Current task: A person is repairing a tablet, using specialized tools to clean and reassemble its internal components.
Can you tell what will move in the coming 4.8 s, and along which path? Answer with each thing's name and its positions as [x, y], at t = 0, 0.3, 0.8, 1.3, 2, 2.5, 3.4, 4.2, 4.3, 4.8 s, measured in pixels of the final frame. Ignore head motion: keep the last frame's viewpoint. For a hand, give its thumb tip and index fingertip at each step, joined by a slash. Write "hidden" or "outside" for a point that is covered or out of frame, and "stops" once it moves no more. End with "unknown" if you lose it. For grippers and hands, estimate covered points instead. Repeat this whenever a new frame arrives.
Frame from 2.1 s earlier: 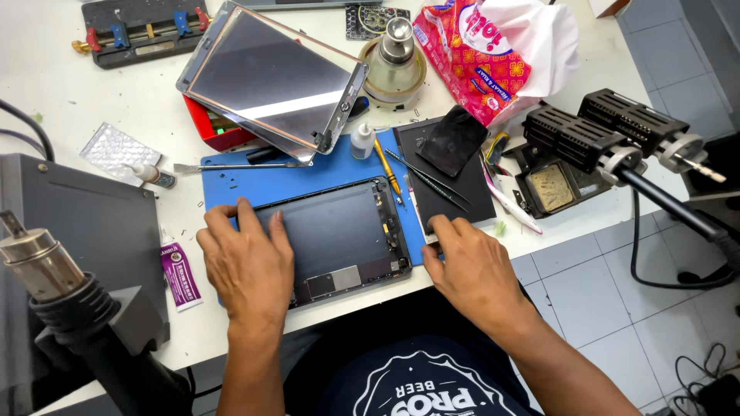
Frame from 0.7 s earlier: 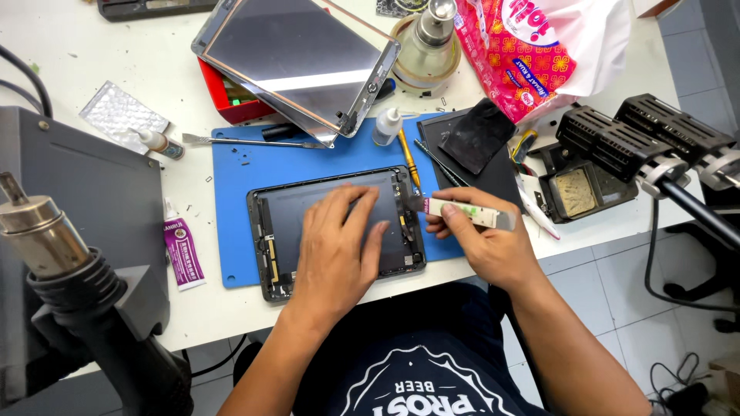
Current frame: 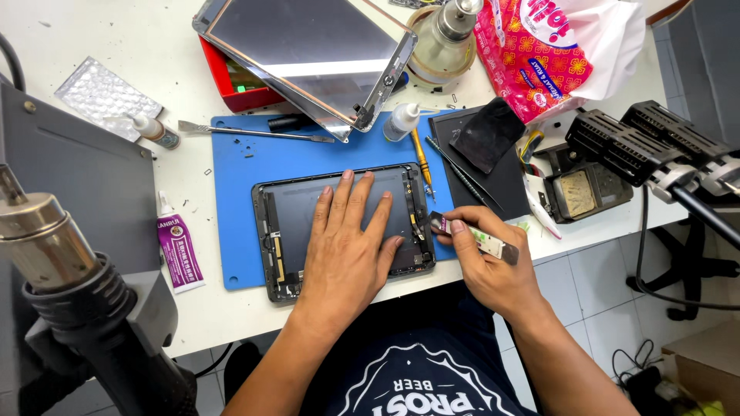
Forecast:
flat metal pry tool with label: [474, 238] [462, 241] [477, 230] [479, 231] [474, 231] [475, 234] [442, 258] [458, 240] [451, 244] [425, 262]
left hand: [399, 237]/[389, 199] [398, 238]/[388, 200] [400, 239]/[390, 201] [402, 231]/[393, 182] [405, 237]/[387, 184] stops
right hand: [454, 220]/[441, 218] [445, 227]/[433, 226] [456, 213]/[440, 212] [457, 216]/[443, 214] [455, 214]/[440, 216] [454, 220]/[440, 219] [432, 235]/[429, 217] [443, 224]/[434, 218] [440, 228]/[437, 216] [422, 234]/[423, 221]

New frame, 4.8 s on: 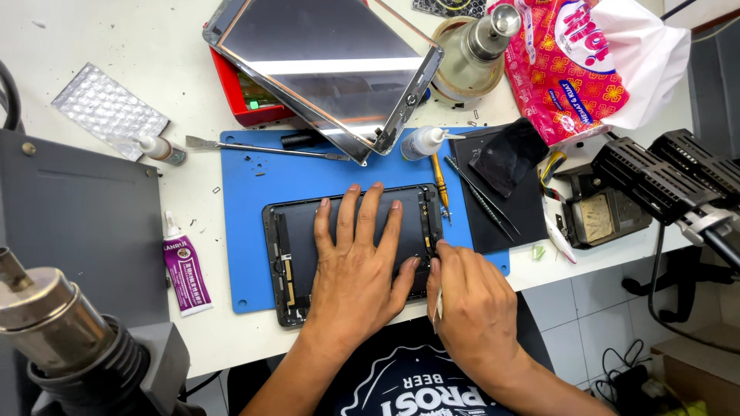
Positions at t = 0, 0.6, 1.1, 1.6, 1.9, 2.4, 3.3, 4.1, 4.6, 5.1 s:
flat metal pry tool with label: [439, 289] [495, 249] [499, 235] [499, 237] [489, 230] [495, 236] [493, 240] [492, 245] stops
left hand: [416, 260]/[398, 204] [416, 261]/[399, 204] [417, 257]/[401, 202] [417, 256]/[400, 201] [418, 255]/[400, 201] [418, 257]/[400, 201] [418, 256]/[401, 201] [419, 257]/[402, 202] [417, 257]/[423, 210] [413, 258]/[443, 216]
right hand: [438, 260]/[439, 245] [471, 235]/[453, 234] [477, 226]/[466, 225] [476, 226]/[461, 227] [467, 220]/[456, 224] [469, 232]/[456, 227] [470, 236]/[457, 229] [470, 242]/[458, 228] stops

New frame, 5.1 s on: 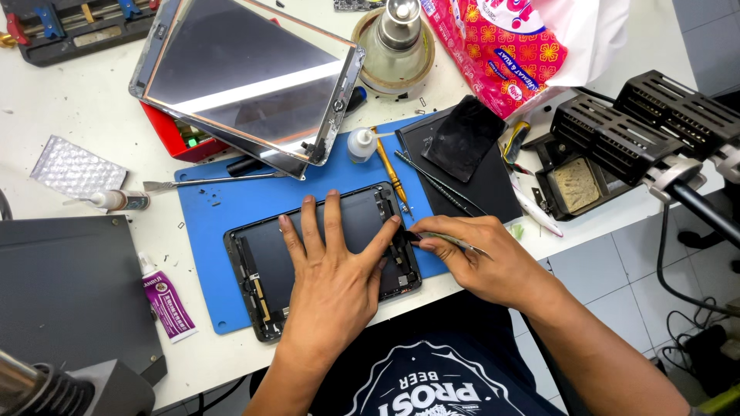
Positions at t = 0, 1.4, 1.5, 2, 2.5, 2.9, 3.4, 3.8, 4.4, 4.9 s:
flat metal pry tool with label: [450, 240] [446, 204] [446, 204] [453, 215] [457, 217] [453, 215] [454, 211] [447, 225] stops
left hand: [377, 262]/[396, 216] [371, 261]/[395, 215] [374, 260]/[395, 216] [382, 259]/[387, 214] [381, 257]/[384, 213] [380, 256]/[385, 209] [381, 258]/[374, 206] [381, 259]/[374, 206] [382, 259]/[376, 205] [377, 263]/[403, 226]
right hand: [424, 245]/[411, 227] [417, 207]/[419, 212] [417, 206]/[419, 211] [421, 217]/[422, 222] [426, 215]/[426, 219] [422, 214]/[422, 217] [421, 214]/[419, 215] [423, 216]/[422, 230] [425, 220]/[419, 217] [427, 223]/[417, 223]

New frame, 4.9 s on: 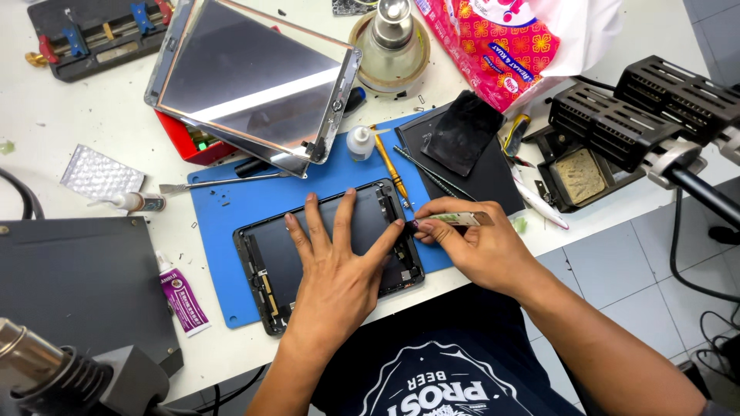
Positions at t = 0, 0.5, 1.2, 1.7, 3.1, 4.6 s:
flat metal pry tool with label: [451, 220] [444, 197] [439, 183] [442, 189] [457, 220] [445, 217]
left hand: [378, 259]/[402, 221] [372, 255]/[402, 220] [376, 256]/[396, 226] [377, 258]/[397, 226] [382, 251]/[391, 197] [384, 251]/[389, 197]
right hand: [426, 219]/[416, 219] [414, 193]/[409, 198] [410, 188]/[407, 186] [413, 188]/[410, 190] [424, 218]/[422, 223] [420, 225]/[420, 233]

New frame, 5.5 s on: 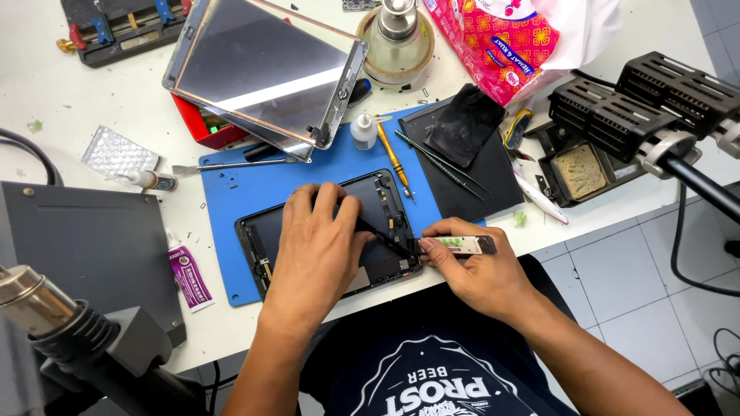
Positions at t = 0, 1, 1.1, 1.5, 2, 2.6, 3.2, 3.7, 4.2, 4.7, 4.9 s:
flat metal pry tool with label: [456, 245] [464, 231] [462, 225] [449, 235] [429, 246] [399, 220] [435, 208] [419, 228] [419, 225] [436, 215] [441, 221]
thin black bracket strip: [377, 235] [384, 230] [382, 228] [383, 229] [359, 225] [309, 198] [289, 175] stops
left hand: [366, 232]/[350, 218] [350, 232]/[359, 224] [347, 234]/[355, 225] [342, 238]/[348, 231] [321, 227]/[323, 212] [262, 220]/[270, 208] [256, 191]/[260, 185] [269, 190]/[268, 179] [296, 207]/[299, 193] [397, 236]/[389, 220] [394, 244]/[380, 225]
right hand: [423, 241]/[419, 245] [435, 226]/[425, 215] [437, 221]/[423, 207] [409, 240]/[406, 215] [389, 241]/[386, 231] [361, 221]/[361, 209] [400, 206]/[395, 199] [396, 231]/[385, 222] [396, 229]/[384, 222] [415, 213]/[404, 206] [417, 219]/[409, 212]

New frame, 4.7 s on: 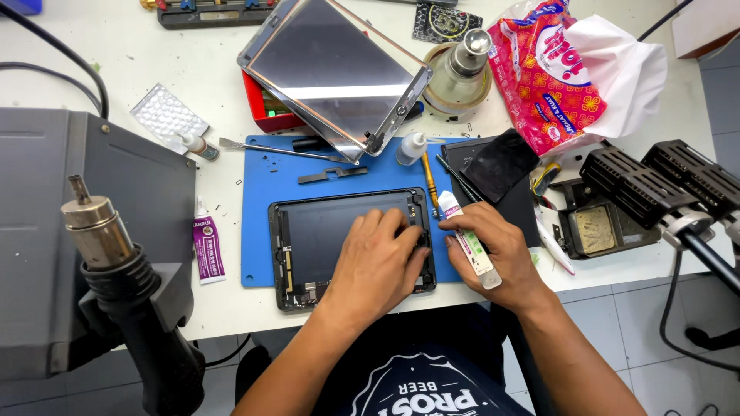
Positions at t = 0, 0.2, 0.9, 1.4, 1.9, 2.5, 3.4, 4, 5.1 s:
flat metal pry tool with label: [468, 240] [472, 247] [449, 259] [443, 263] [446, 263] [455, 243] [460, 218] [433, 228] [443, 236]
left hand: [423, 253]/[419, 236] [419, 260]/[409, 239] [399, 259]/[417, 246] [394, 240]/[399, 223] [396, 230]/[400, 218] [371, 199]/[371, 193] [377, 193]/[376, 196] [362, 201]/[365, 199] [399, 266]/[396, 233]
right hand: [448, 235]/[440, 226] [449, 240]/[444, 233] [417, 257]/[423, 241] [421, 249]/[419, 249] [425, 249]/[424, 249] [429, 231]/[429, 221] [430, 214]/[436, 195] [418, 222]/[412, 200] [422, 231]/[415, 212]

